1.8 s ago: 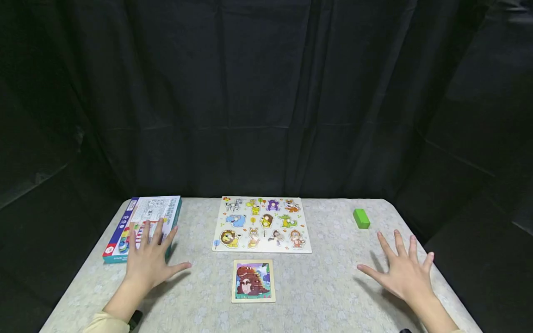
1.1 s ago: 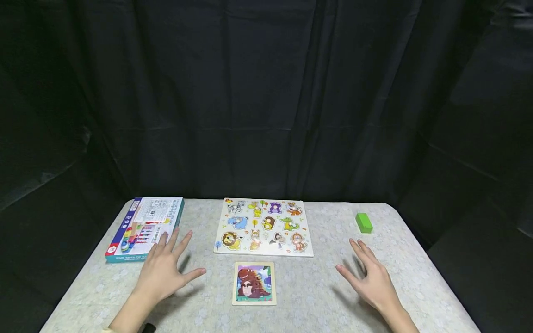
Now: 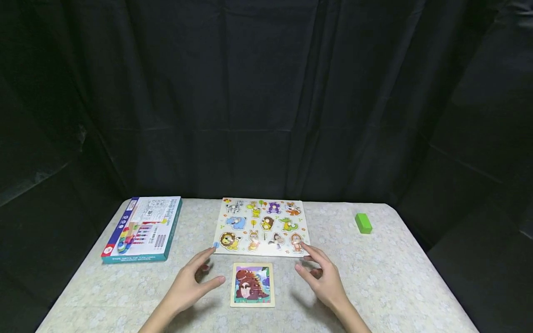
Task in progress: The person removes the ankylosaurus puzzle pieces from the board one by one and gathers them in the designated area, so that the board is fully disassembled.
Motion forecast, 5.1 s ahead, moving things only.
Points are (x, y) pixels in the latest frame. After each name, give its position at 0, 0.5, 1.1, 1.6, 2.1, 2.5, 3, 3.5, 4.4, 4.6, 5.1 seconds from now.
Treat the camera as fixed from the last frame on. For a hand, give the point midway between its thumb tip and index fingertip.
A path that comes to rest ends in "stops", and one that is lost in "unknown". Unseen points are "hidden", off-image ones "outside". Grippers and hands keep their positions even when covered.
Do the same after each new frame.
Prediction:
left hand: (233, 256) (240, 264) (246, 280) (246, 282) (248, 279) stops
right hand: (307, 249) (287, 257) (264, 265) (258, 266) (254, 268) stops

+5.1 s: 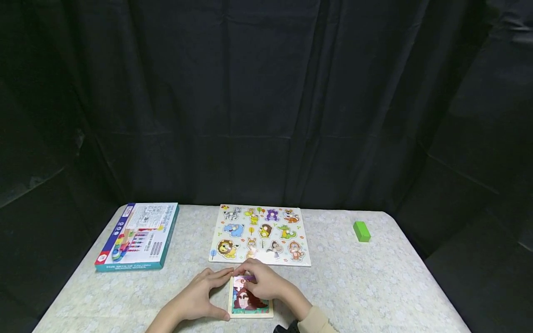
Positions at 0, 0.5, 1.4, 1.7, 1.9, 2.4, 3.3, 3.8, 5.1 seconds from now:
jigsaw piece with red dinosaur head: (239, 281) (240, 281) (241, 281) (241, 281) (241, 282) (241, 281) (266, 273) (286, 273) (285, 278)
right hand: (250, 275) (251, 276) (252, 276) (252, 277) (252, 277) (251, 274) (277, 267) (295, 267) (294, 271)

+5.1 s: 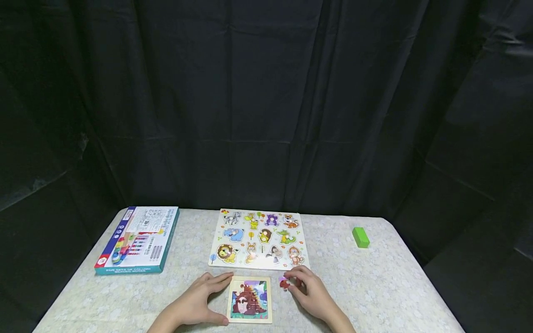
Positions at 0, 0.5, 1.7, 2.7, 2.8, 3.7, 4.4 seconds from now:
right hand: (293, 276) (294, 274) (283, 259) (262, 264) (259, 267) (253, 282) (254, 282)

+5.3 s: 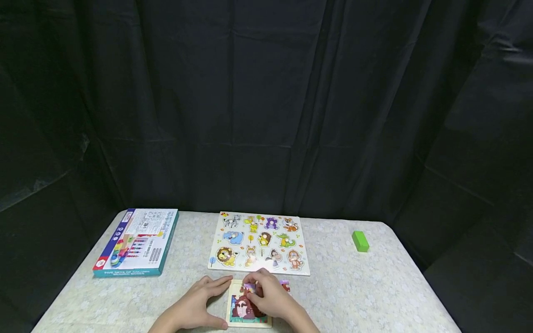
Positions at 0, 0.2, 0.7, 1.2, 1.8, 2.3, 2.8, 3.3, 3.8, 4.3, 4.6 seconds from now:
jigsaw piece with red spiky back and purple sky: (249, 288) (249, 288) (249, 288) (248, 289) (248, 290) (248, 287) (253, 277) (283, 268) (308, 272) (304, 283) (303, 286)
right hand: (255, 283) (257, 282) (259, 283) (258, 284) (258, 285) (256, 281) (263, 272) (294, 263) (317, 268) (314, 277) (313, 280)

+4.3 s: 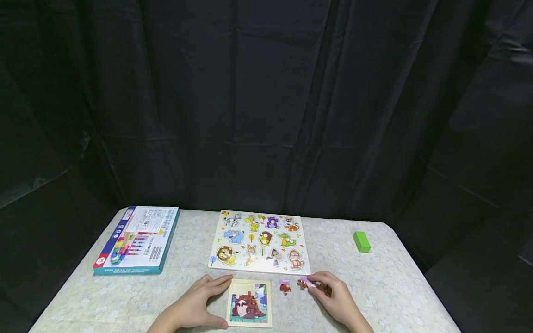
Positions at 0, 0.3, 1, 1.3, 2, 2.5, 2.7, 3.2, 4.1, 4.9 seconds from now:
right hand: (314, 278) (314, 280) (313, 280) (313, 281) (313, 281) (313, 279) (313, 275) (286, 270) (265, 286) (266, 290)

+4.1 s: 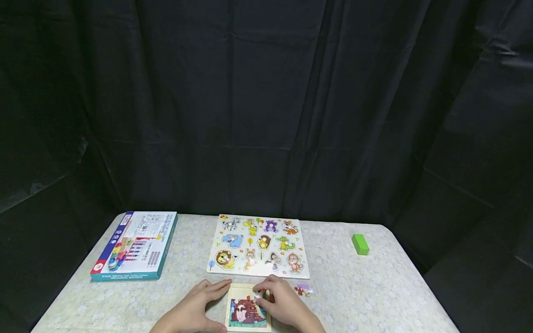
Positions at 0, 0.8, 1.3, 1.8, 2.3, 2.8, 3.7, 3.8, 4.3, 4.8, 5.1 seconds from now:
jigsaw piece with purple and green scenery: (261, 294) (261, 296) (262, 296) (261, 294) (261, 294) (261, 294) (261, 291) (261, 289) (284, 274) (314, 275) (319, 281)
right hand: (264, 289) (266, 294) (266, 292) (268, 290) (269, 289) (269, 288) (270, 281) (270, 280) (290, 268) (319, 268) (326, 274)

